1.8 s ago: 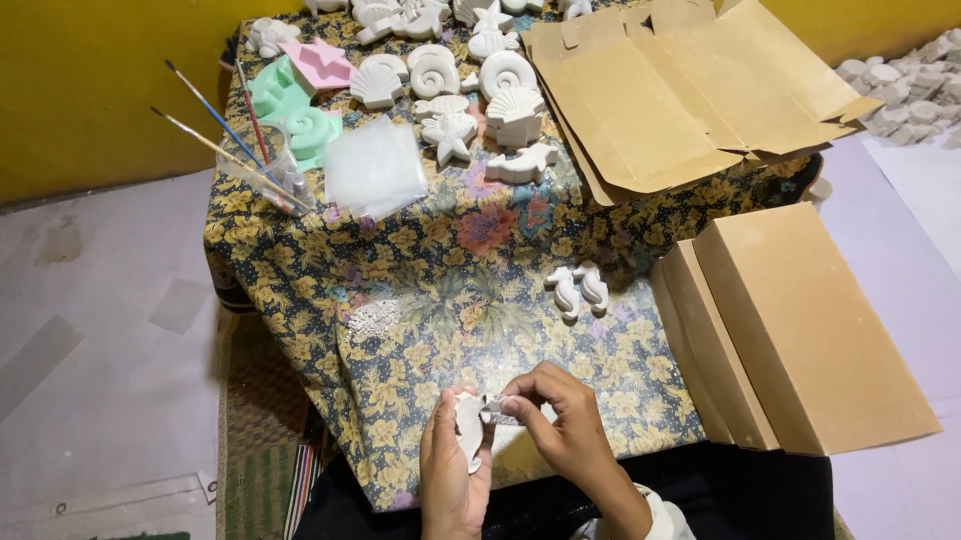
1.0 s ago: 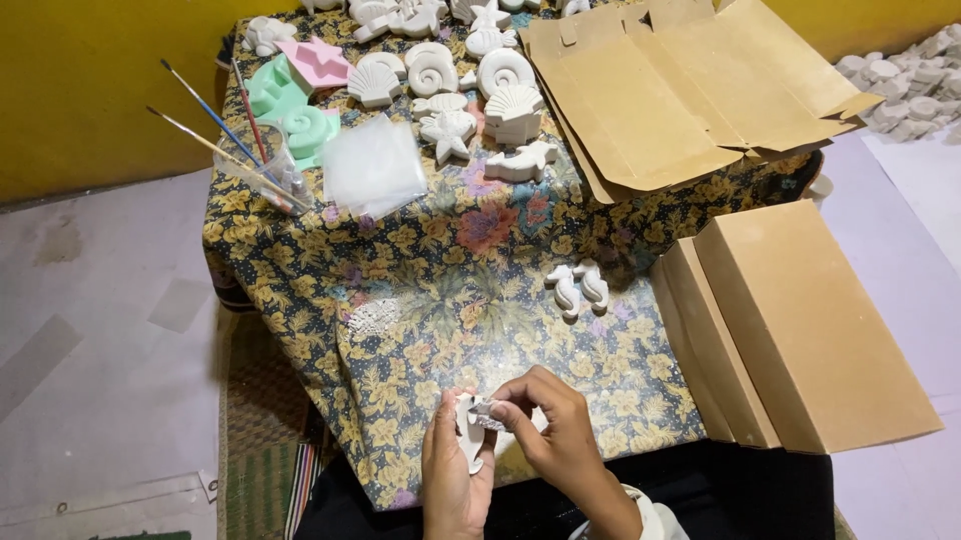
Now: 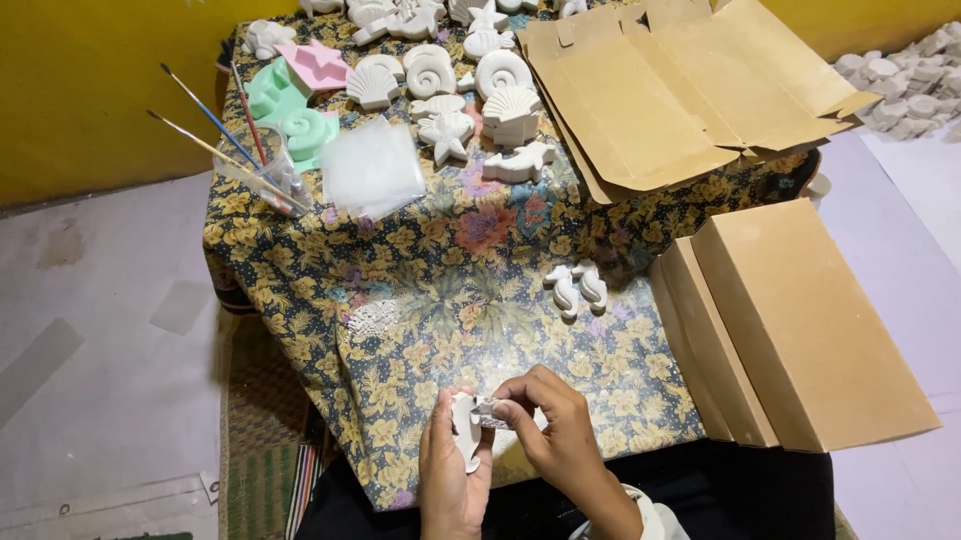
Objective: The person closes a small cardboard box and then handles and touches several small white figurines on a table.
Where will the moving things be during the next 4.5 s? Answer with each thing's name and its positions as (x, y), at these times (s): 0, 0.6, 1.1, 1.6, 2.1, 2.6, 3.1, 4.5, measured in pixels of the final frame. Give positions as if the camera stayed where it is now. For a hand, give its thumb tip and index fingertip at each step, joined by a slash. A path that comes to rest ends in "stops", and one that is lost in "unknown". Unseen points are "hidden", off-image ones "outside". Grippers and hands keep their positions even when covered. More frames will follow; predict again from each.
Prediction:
small roll of sandpaper: (491, 414) (498, 404) (502, 394) (508, 392) (521, 395) (517, 398) (492, 402) (484, 416)
right hand: (497, 408)/(495, 408) (503, 397)/(500, 395) (507, 389)/(505, 391) (515, 389)/(510, 393) (526, 392)/(514, 379) (530, 393)/(509, 383) (498, 420)/(499, 394) (490, 433)/(487, 413)

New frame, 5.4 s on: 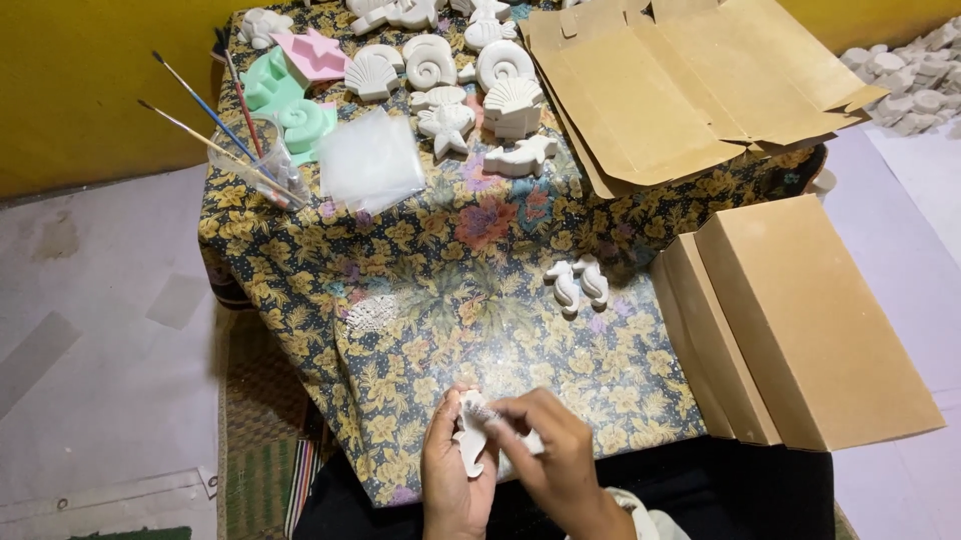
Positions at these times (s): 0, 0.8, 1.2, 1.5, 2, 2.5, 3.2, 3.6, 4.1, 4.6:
small roll of sandpaper: (483, 415) (478, 421) (512, 387) (487, 406) (509, 383) (506, 389) (492, 409) (512, 383) (492, 408) (487, 407)
right hand: (490, 428)/(488, 406) (489, 436)/(487, 412) (512, 401)/(510, 387) (492, 419)/(489, 402) (513, 395)/(510, 379) (510, 402)/(507, 386) (493, 425)/(493, 402) (516, 399)/(513, 383) (491, 426)/(494, 405) (497, 421)/(492, 402)

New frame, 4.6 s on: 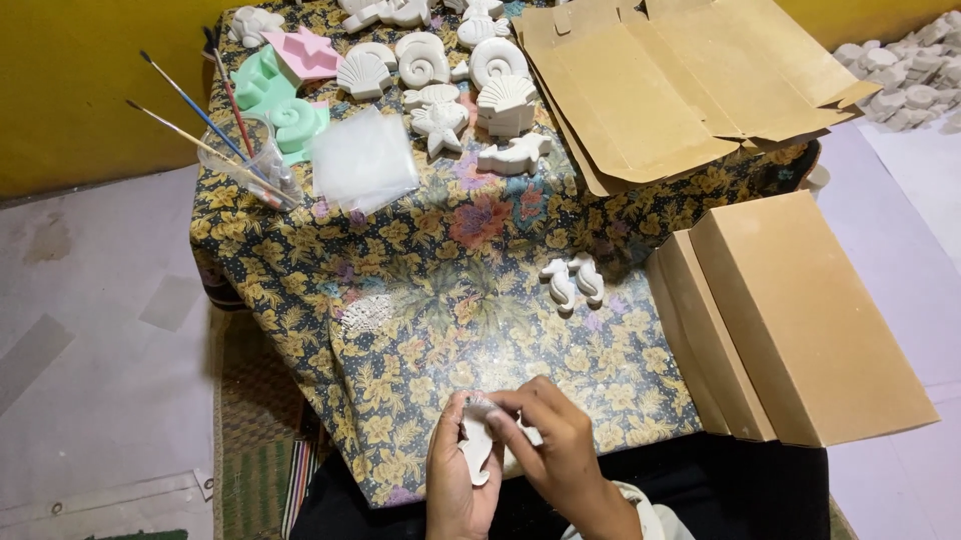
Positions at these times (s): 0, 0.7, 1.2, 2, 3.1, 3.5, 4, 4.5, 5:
small roll of sandpaper: (483, 407) (487, 402) (484, 413) (469, 431) (507, 391) (490, 396) (489, 399) (498, 401) (476, 417)
left hand: (453, 406)/(476, 394) (456, 404)/(477, 391) (457, 403)/(475, 392) (454, 402)/(474, 394) (442, 405)/(462, 394) (439, 396)/(457, 381) (445, 396)/(461, 381) stops
right hand: (494, 420)/(489, 401) (497, 415)/(493, 393) (492, 427)/(490, 408) (485, 446)/(479, 423) (512, 407)/(512, 389) (497, 411)/(496, 390) (496, 414)/(494, 390) (501, 413)/(498, 394) (481, 431)/(479, 409)

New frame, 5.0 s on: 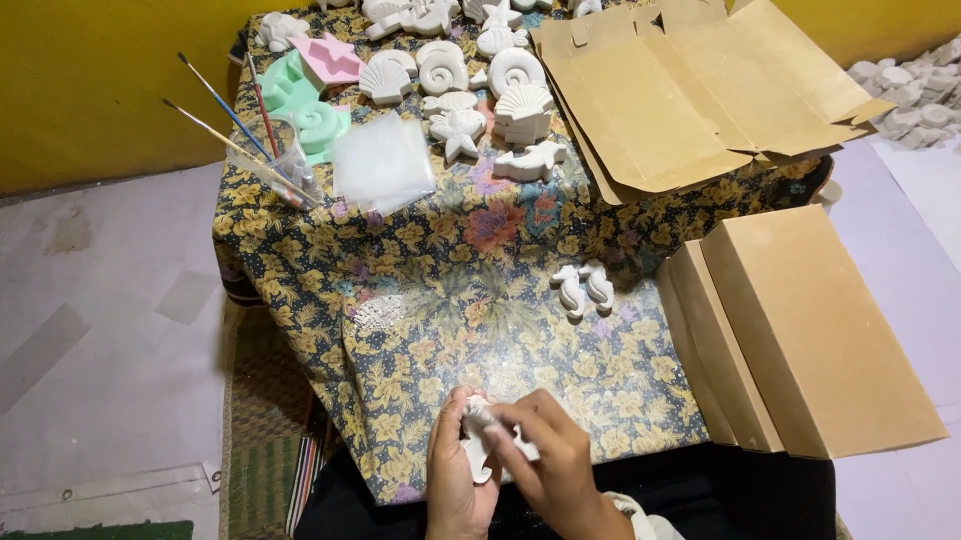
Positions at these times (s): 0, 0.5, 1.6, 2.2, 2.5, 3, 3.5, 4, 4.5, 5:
white seahorse figurine: (476, 440) (476, 441) (479, 446) (470, 441) (467, 426) (463, 420) (459, 409) (490, 412) (477, 413) (473, 425)
small roll of sandpaper: (485, 417) (514, 384) (488, 416) (532, 368) (534, 393) (494, 415) (494, 399) (508, 380) (480, 406) (483, 402)
left hand: (456, 404)/(474, 386) (456, 402)/(475, 394) (463, 405)/(482, 396) (452, 401)/(468, 394) (437, 394)/(456, 383) (433, 422)/(433, 410) (433, 418)/(435, 363) (456, 404)/(496, 386) (452, 407)/(484, 367) (457, 411)/(486, 368)
right hand: (490, 432)/(489, 410) (519, 395)/(517, 379) (490, 429)/(494, 411) (533, 378)/(526, 369) (536, 399)/(526, 398) (497, 423)/(491, 415) (490, 410)/(492, 396) (510, 379)/(508, 378) (493, 418)/(490, 403) (490, 416)/(491, 400)

